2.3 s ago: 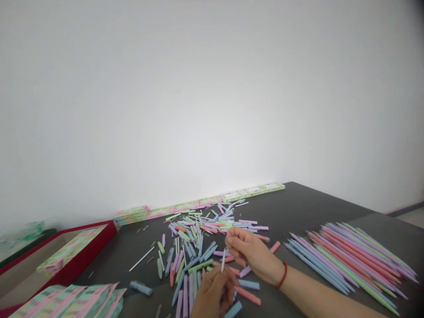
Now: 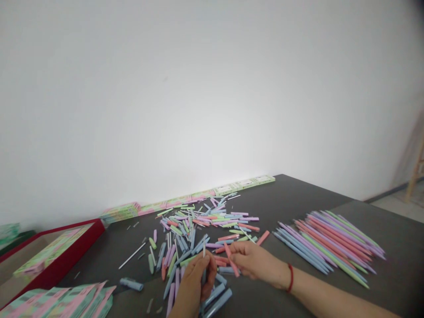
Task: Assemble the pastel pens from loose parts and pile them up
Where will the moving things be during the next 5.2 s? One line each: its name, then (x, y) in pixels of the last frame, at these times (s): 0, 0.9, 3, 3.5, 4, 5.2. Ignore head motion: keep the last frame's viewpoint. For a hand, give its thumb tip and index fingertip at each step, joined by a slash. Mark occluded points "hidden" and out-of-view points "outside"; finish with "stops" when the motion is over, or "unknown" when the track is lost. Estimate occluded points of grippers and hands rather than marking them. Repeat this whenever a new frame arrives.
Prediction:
blue pen front section: hidden (222, 238) hidden (217, 270) (220, 267) (223, 272)
coral tapered pen front section: (232, 261) (244, 287) stops
left hand: (211, 253)/(213, 271) (206, 249)/(210, 267) (206, 277)/(211, 265) (206, 279)/(212, 268) (205, 279)/(211, 268) (198, 278)/(211, 262)
right hand: (233, 264)/(237, 274) (222, 246)/(222, 250) unknown

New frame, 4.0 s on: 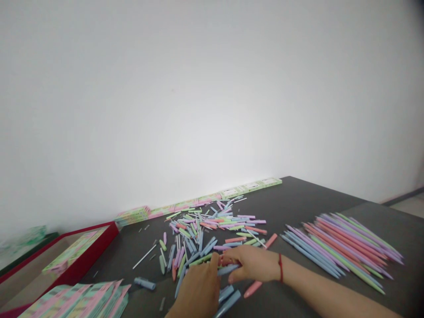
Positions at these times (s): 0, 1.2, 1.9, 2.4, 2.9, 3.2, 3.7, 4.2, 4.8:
blue pen barrel with white refill: (213, 274) (219, 274) (204, 242) (193, 260) (192, 258) (224, 234) (292, 240) hidden hidden
blue pen front section: (229, 269) (232, 273) (223, 262) (215, 281) (215, 282) (244, 248) (304, 249) hidden hidden
short coral pen section: hidden hidden hidden hidden hidden (225, 261) (225, 261) (219, 260) (224, 275)
left hand: (214, 279)/(220, 269) (208, 279)/(219, 264) (195, 245)/(192, 231) (187, 241)/(187, 259) (185, 238)/(190, 254) (164, 244)/(177, 236) (162, 242)/(172, 235) (176, 243)/(177, 245) (206, 259)/(213, 256)
right hand: (230, 280)/(228, 276) (225, 274)/(228, 281) (220, 263)/(221, 268) (210, 287)/(212, 292) (212, 287)/(212, 293) (247, 254)/(249, 259) (304, 248)/(303, 245) (226, 259)/(230, 263) (231, 271)/(237, 272)

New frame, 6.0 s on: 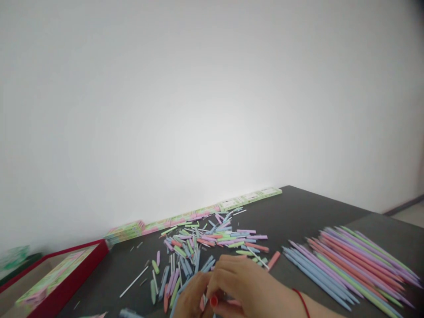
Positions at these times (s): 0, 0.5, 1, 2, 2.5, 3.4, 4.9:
coral pen barrel: (203, 303) (202, 300) (201, 297) hidden hidden outside hidden
coral pen tube piece: (214, 301) (220, 303) (217, 276) hidden hidden hidden hidden
right hand: (216, 308)/(212, 305) (219, 305)/(213, 307) (222, 273)/(223, 272) (261, 253)/(260, 255) (256, 260)/(256, 262) (241, 252)/(243, 253) (235, 262)/(234, 265)

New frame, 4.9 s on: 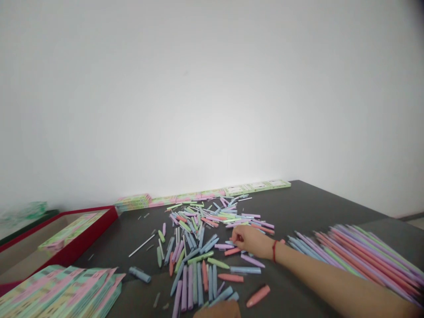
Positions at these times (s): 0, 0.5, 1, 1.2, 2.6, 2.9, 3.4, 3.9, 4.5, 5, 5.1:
white ink refill: hidden hidden hidden hidden hidden (242, 228) (245, 255) (241, 257) (248, 259) (232, 259) (232, 260)
right hand: (237, 242)/(235, 244) (215, 239)/(217, 239) (251, 242)/(247, 245) (242, 248)/(240, 249) (253, 236)/(251, 237) (250, 235)/(248, 235) (240, 250)/(246, 258) (236, 254)/(242, 261) (242, 255)/(243, 264) (233, 269)/(238, 278) (232, 272)/(238, 280)

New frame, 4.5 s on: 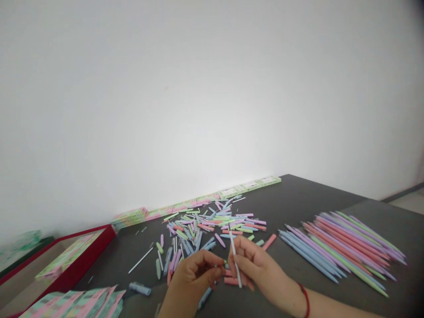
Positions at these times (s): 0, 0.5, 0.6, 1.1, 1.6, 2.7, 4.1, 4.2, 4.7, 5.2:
white ink refill: (235, 258) (223, 260) (224, 261) (237, 264) (238, 253) (240, 257) (237, 295) (237, 291) (245, 283) (242, 292)
left hand: (222, 272)/(222, 271) (220, 281)/(227, 276) (220, 282)/(227, 278) (218, 265)/(216, 272) (218, 269)/(218, 275) (223, 266)/(220, 273) (219, 262)/(220, 266) (218, 260)/(219, 262) outside outside
right hand: (229, 255)/(232, 264) (224, 270)/(230, 277) (224, 273)/(230, 279) (229, 277)/(229, 277) (236, 263)/(235, 266) (232, 245)/(237, 267) (223, 281)/(233, 304) (224, 278)/(233, 301) (235, 264)/(237, 286) (236, 283)/(237, 300)

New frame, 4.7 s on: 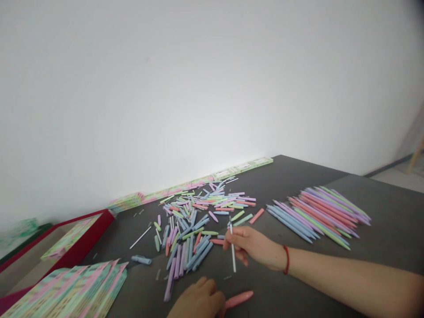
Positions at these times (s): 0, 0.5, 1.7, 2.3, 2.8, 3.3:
coral tapered pen front section: (239, 299) (239, 299) hidden hidden (230, 226) (229, 233)
coral pen barrel: (221, 311) (219, 281) hidden hidden hidden hidden
white ink refill: (233, 248) (230, 255) (216, 252) hidden hidden (211, 249)
left hand: outside (226, 280)/(220, 284) (216, 262)/(215, 273) unknown
right hand: (224, 234)/(227, 251) (225, 249)/(226, 261) (222, 261)/(214, 249) (236, 294)/(242, 293) (227, 226)/(231, 231) (227, 232)/(234, 240)

